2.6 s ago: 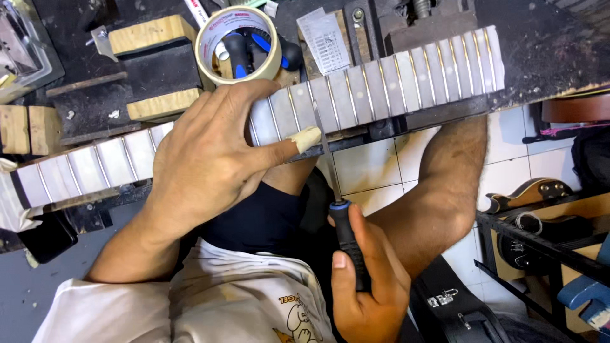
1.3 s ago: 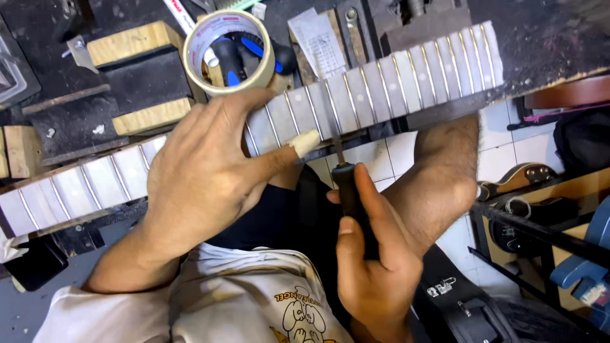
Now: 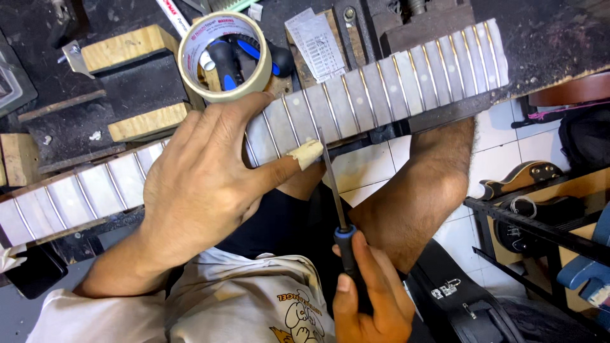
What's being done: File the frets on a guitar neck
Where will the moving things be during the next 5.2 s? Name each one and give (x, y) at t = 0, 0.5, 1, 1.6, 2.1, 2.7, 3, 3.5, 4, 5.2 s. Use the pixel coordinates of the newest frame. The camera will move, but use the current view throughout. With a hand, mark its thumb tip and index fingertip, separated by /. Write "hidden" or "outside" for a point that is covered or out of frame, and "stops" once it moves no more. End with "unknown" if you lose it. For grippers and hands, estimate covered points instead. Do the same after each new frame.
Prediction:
fret file with black and blue handle: (343, 225) (347, 232) (345, 187) (334, 179) (344, 207) (327, 158) (355, 231) (353, 232) (346, 212) (347, 206)
left hand: (291, 162)/(302, 145) (282, 158)/(308, 146) (291, 155)/(309, 146) (281, 154)/(301, 149) (284, 145)/(294, 134) (284, 152)/(301, 121) (278, 148)/(315, 126) (294, 159)/(267, 107) (278, 144)/(305, 130) (289, 153)/(302, 112)
right hand: (347, 272)/(358, 237) (350, 277)/(358, 245) (355, 243)/(368, 197) (347, 230)/(347, 192) (355, 259)/(360, 218) (337, 215)/(334, 167) (376, 285)/(377, 233) (372, 289)/(375, 237) (359, 262)/(363, 214) (362, 262)/(363, 213)

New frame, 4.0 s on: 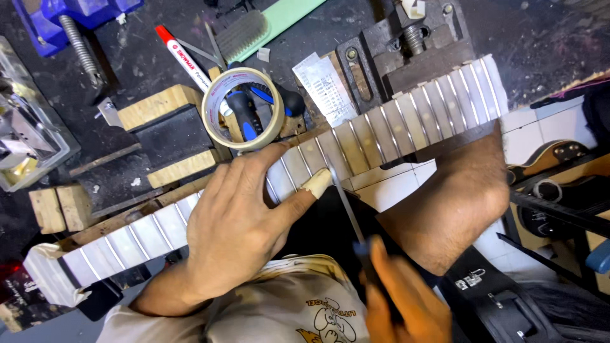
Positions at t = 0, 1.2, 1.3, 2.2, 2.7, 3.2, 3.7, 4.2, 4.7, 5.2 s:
fret file with black and blue handle: (360, 240) (360, 238) (347, 213) (367, 253) (360, 245) (362, 239) (363, 245) (362, 243) (361, 240) (369, 228)
left hand: (294, 187)/(318, 176) (305, 192)/(314, 159) (307, 194)/(307, 165) (299, 191)/(320, 178) (305, 189)/(326, 176) (302, 193)/(326, 192) (294, 191)/(320, 183) (291, 190)/(322, 174) (295, 194)/(315, 180) (305, 193)/(316, 180)
right hand: (376, 286)/(376, 242) (378, 287)/(375, 244) (360, 261)/(361, 216) (388, 305)/(386, 257) (378, 283)/(376, 244) (382, 288)/(382, 240) (376, 290)/(377, 252) (378, 287)/(378, 246) (379, 289)/(379, 244) (381, 273)/(386, 237)

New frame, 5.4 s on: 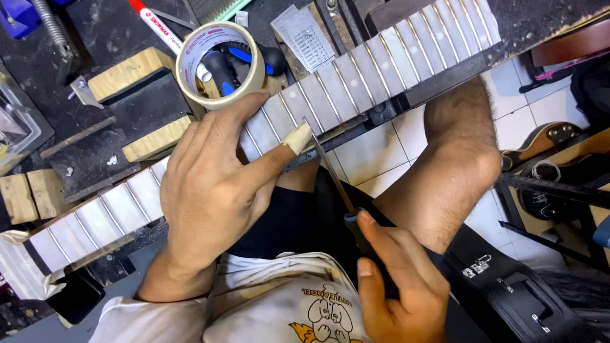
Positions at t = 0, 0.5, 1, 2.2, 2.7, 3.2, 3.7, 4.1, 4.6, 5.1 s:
fret file with black and blue handle: (350, 209) (357, 212) (345, 182) (350, 190) (353, 187) (355, 195) (351, 187) (339, 162) (332, 147) (350, 185)
left hand: (292, 144)/(299, 137) (292, 149)/(299, 136) (289, 144)/(290, 128) (287, 140)/(294, 126) (286, 141)/(291, 123) (291, 143)/(290, 132) (293, 144)/(291, 129) (288, 140)/(298, 122) (287, 145)/(295, 131) (278, 151)/(306, 119)
right hand: (369, 259)/(365, 218) (373, 254)/(367, 227) (366, 227)/(354, 192) (367, 237)/(362, 202) (375, 231)/(366, 191) (372, 238)/(367, 204) (367, 227)/(362, 191) (350, 202)/(348, 162) (349, 207)/(332, 154) (372, 239)/(353, 197)

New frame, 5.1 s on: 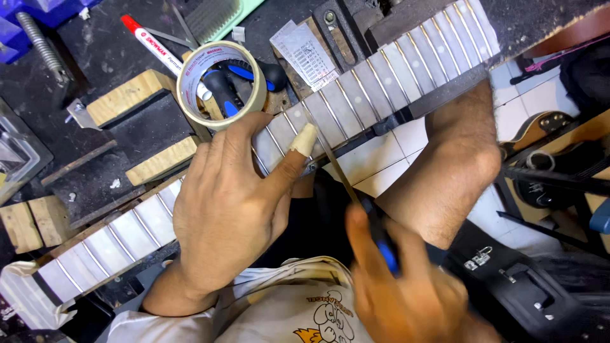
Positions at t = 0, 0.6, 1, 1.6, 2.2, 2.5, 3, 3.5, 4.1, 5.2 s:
fret file with black and blue handle: (355, 198) (328, 164) (366, 217) (362, 210) (367, 222) (340, 174) (349, 201) (338, 165) (362, 211) (339, 200)
left hand: (282, 169)/(309, 137) (293, 162)/(294, 155) (296, 167)/(305, 154) (296, 164)/(313, 150) (303, 167)/(308, 159) (301, 165)/(318, 147) (304, 163)/(306, 155) (303, 160)/(315, 144) (299, 164)/(300, 151) (302, 159)/(302, 132)
right hand: (379, 250)/(359, 211) (352, 221)/(335, 178) (380, 256)/(379, 228) (377, 252)/(375, 218) (391, 256)/(372, 239) (358, 228)/(343, 194) (366, 245)/(352, 217) (356, 215)/(346, 174) (377, 250)/(371, 218) unknown

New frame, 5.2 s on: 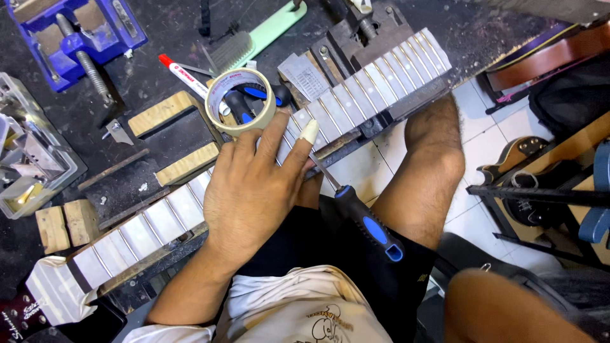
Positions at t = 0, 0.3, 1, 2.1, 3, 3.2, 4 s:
fret file with black and blue handle: (340, 189) (340, 188) (340, 187) (371, 202) (359, 186) (360, 183) (360, 193)
left hand: (308, 157)/(308, 133) (308, 157)/(302, 138) (311, 159)/(299, 141) (311, 152)/(310, 153) (309, 156)/(313, 147) (308, 154)/(317, 139) (305, 156)/(312, 146)

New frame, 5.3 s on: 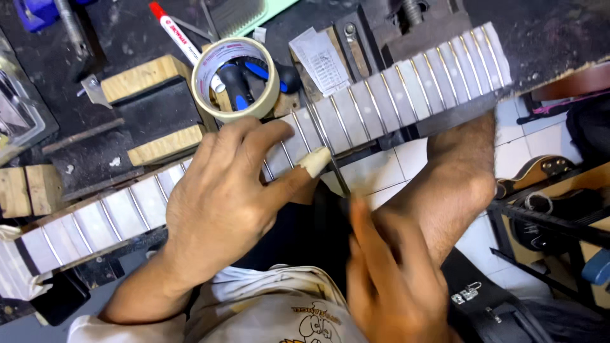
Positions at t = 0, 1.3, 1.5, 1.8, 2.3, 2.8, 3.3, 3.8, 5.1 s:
fret file with black and blue handle: (347, 195) (359, 213) (343, 179) (362, 222) (358, 217) (382, 197) (363, 200) (349, 184) (339, 155)
left hand: (307, 174)/(302, 153) (308, 173)/(295, 140) (297, 175)/(312, 156) (297, 171)/(317, 155) (295, 170)/(308, 157) (309, 168)/(304, 156) (303, 167)/(315, 158) (312, 172)/(312, 152) (300, 161)/(319, 141)
right hand: (362, 230)/(356, 200) (378, 244)/(363, 218) (359, 226)/(354, 190) (374, 258)/(371, 234) (370, 252)/(367, 222) (398, 238)/(403, 201) (384, 247)/(383, 205) (367, 228)/(366, 189) (357, 207)/(352, 168)

